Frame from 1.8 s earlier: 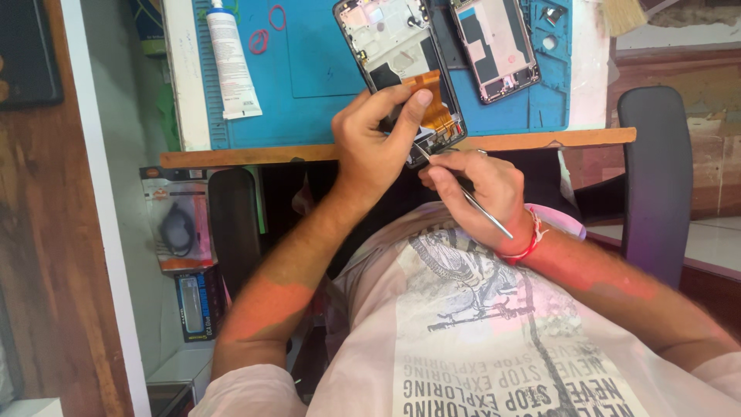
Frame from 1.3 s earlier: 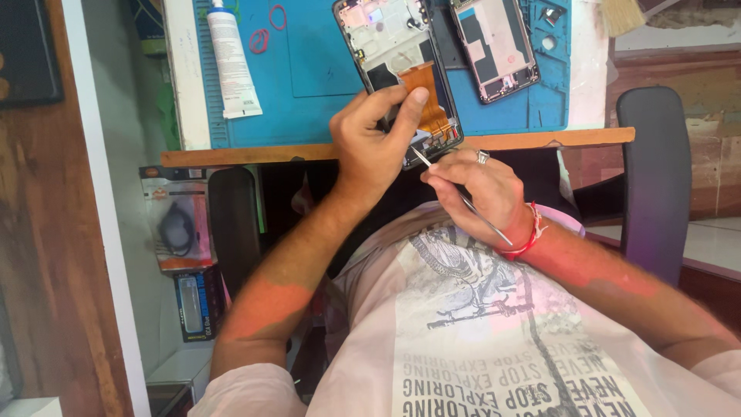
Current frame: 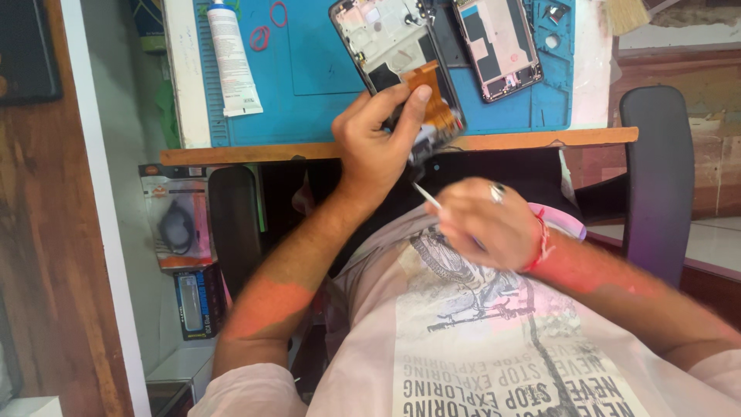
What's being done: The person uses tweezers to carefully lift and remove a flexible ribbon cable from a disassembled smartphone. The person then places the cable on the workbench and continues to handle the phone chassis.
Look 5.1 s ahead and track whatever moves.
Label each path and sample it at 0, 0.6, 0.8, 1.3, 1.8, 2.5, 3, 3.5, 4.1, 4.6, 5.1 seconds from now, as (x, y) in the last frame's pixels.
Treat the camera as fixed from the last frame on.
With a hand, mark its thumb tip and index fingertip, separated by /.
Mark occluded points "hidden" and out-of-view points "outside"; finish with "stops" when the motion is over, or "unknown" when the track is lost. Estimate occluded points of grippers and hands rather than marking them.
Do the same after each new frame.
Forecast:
phone chassis with orange ribbon cable: (397, 67) (353, 58) (355, 59) (361, 64) (362, 65) (362, 66) (364, 69) stops
metal tweezers: (454, 220) (540, 200) (537, 201) (529, 207) (552, 211) (530, 177) (528, 188) (512, 174) (506, 154) (518, 149) (530, 154)
thin black strip: (412, 176) (481, 138) (482, 145) (480, 135) (481, 128) (480, 128) (472, 130) (464, 135) (473, 137) (481, 138) (492, 142)
left hand: (424, 90)/(411, 83) (375, 64)/(367, 72) (377, 66)/(369, 71) (384, 67)/(371, 67) (386, 70)/(375, 71) (385, 70)/(373, 73) (386, 70)/(374, 72) stops
right hand: (440, 224)/(441, 215) (516, 174)/(520, 171) (513, 179)/(520, 169) (511, 179)/(502, 147) (524, 188)/(499, 137) (508, 157)/(494, 142) (496, 161)/(491, 157) (487, 153)/(475, 147) (486, 155)/(476, 137) (498, 147)/(492, 131) (509, 151)/(504, 139)

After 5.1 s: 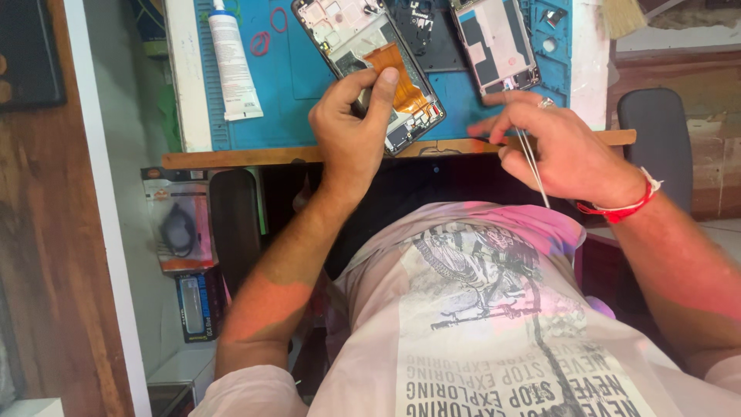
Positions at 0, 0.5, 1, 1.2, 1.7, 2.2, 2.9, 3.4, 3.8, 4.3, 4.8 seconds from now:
phone chassis with orange ribbon cable: (369, 70) (376, 70) (382, 69) (383, 71) (388, 79) (386, 81) (385, 77) stops
metal tweezers: (529, 153) (563, 149) (525, 169) (503, 158) (444, 149) (431, 156) (468, 140) (528, 140) (518, 170) (508, 177) (512, 176)
left hand: (391, 74)/(380, 74) (396, 76)/(385, 76) (408, 83)/(392, 71) (407, 82)/(392, 72) (411, 87)/(398, 88) (406, 81)/(397, 88) (404, 80)/(394, 85) (399, 78)/(394, 84) (395, 74)/(393, 78) stops
right hand: (508, 150)/(503, 138) (519, 128)/(507, 100) (489, 141)/(482, 123) (472, 136)/(465, 125) (434, 141)/(431, 138) (424, 150)/(421, 144) (445, 132)/(459, 130) (523, 117)/(486, 97) (498, 155)/(483, 147) (486, 166)/(473, 151) (496, 171)/(487, 142)

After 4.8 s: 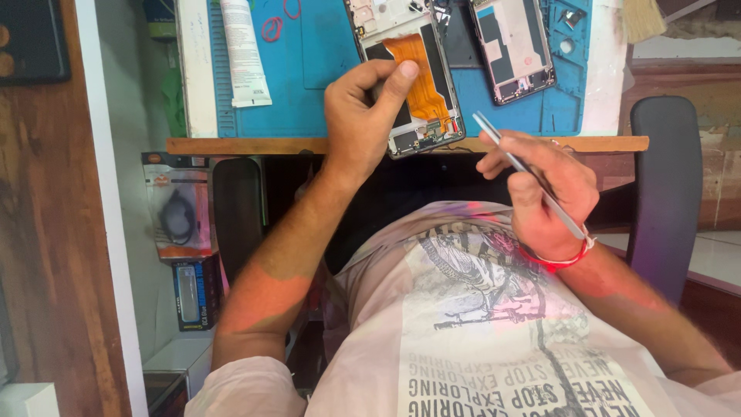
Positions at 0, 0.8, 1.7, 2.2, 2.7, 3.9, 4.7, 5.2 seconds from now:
phone chassis with orange ribbon cable: (403, 65) (390, 65) (384, 64) (387, 64) (390, 65) (386, 64) stops
metal tweezers: (530, 176) (483, 115) (499, 108) (506, 107) (533, 113) (509, 168) (516, 165) (495, 173)
small red phone part: (455, 124) hidden hidden hidden (452, 116) (451, 114) stops
left hand: (410, 67)/(412, 74) (416, 75)/(402, 75) stops
right hand: (515, 170)/(506, 141) (452, 126)/(455, 115) (459, 111)/(470, 98) (458, 114)/(471, 99) (526, 120)/(508, 80) (495, 155)/(499, 145) (502, 151)/(500, 143) (479, 158)/(486, 152)

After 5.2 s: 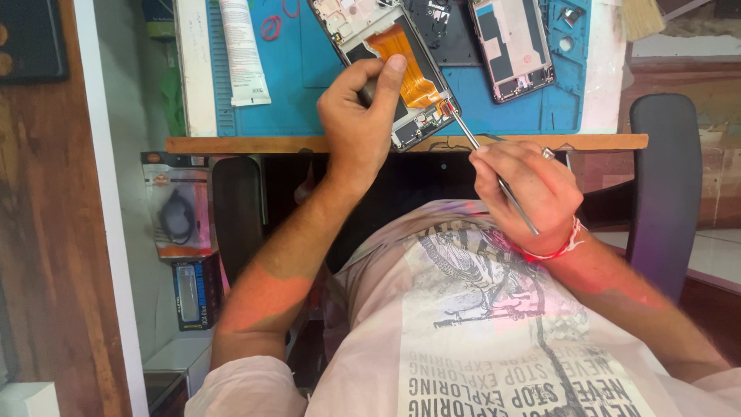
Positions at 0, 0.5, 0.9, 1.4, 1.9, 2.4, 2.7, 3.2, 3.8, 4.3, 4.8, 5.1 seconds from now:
phone chassis with orange ribbon cable: (383, 60) (341, 43) (340, 44) (354, 49) (378, 59) (390, 66) (393, 69) (394, 69) (394, 70) (384, 70) stops
metal tweezers: (494, 171) (484, 107) (474, 96) (500, 102) (506, 155) (511, 105) (510, 104) (531, 160) (505, 166) (478, 114) (456, 107) (480, 99)
small red phone part: (448, 108) (456, 56) (450, 51) stops
left hand: (397, 60)/(397, 73) (351, 41)/(355, 55) (351, 40)/(356, 60) (367, 47)/(368, 61) (391, 60)/(392, 67) (408, 71)/(398, 75) (410, 71)/(399, 76) (408, 69)/(399, 75) (409, 68)/(402, 74) (410, 73)/(397, 77) stops
right hand: (479, 156)/(486, 150) (469, 94)/(473, 85) (459, 88)/(466, 78) (487, 97)/(490, 78) (486, 146)/(487, 121) (466, 117)/(477, 104) (475, 114)/(475, 102) (524, 160)/(499, 140) (490, 152)/(489, 134) (447, 126)/(447, 115) (440, 129)/(435, 116) (447, 126)/(449, 116)

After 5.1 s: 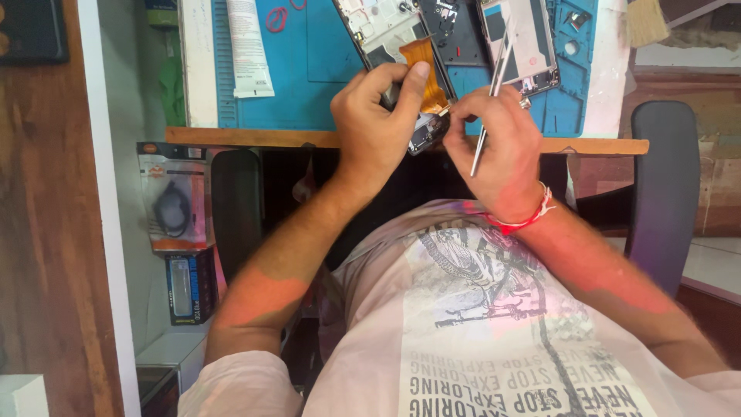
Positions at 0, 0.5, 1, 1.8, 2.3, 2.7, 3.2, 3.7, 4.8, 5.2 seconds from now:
phone chassis with orange ribbon cable: (395, 63) (405, 64) (407, 63) (411, 65) (421, 66) stops
metal tweezers: (492, 97) (526, 96) (491, 181) (533, 175) (537, 179) (533, 181) (538, 180) (540, 180) (532, 179) (527, 185)
left hand: (422, 66)/(408, 73) (421, 64)/(411, 73) (418, 60)/(414, 72) (420, 60)/(418, 73) (426, 67)/(425, 87) stops
right hand: (457, 124)/(460, 113) (492, 104)/(494, 82) (496, 195)/(481, 157) (511, 159)/(512, 146) (512, 167)/(512, 155) (509, 167)/(507, 159) (493, 162)/(489, 148) (488, 156)/(484, 145) (481, 155)/(477, 143) (480, 162)/(475, 143)

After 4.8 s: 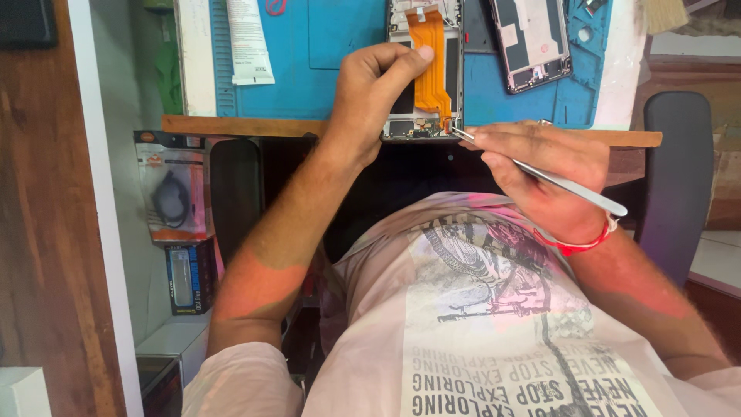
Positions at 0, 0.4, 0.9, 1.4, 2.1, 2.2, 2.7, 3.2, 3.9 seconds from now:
metal tweezers: (540, 173) (534, 178) (506, 194) (498, 191) (527, 185) (523, 188) (519, 196) (509, 196) (504, 195)
left hand: (424, 51)/(434, 71) (422, 52)/(433, 74) (428, 51)/(433, 73) (434, 53)/(433, 73) (440, 56)/(435, 78) stops
right hand: (487, 147)/(482, 135) (485, 154)/(480, 135) (467, 164)/(472, 145) (459, 165)/(467, 144) (479, 164)/(482, 147) (474, 167)/(479, 148) (474, 170)/(478, 153) (464, 175)/(468, 155) (461, 175)/(475, 147)

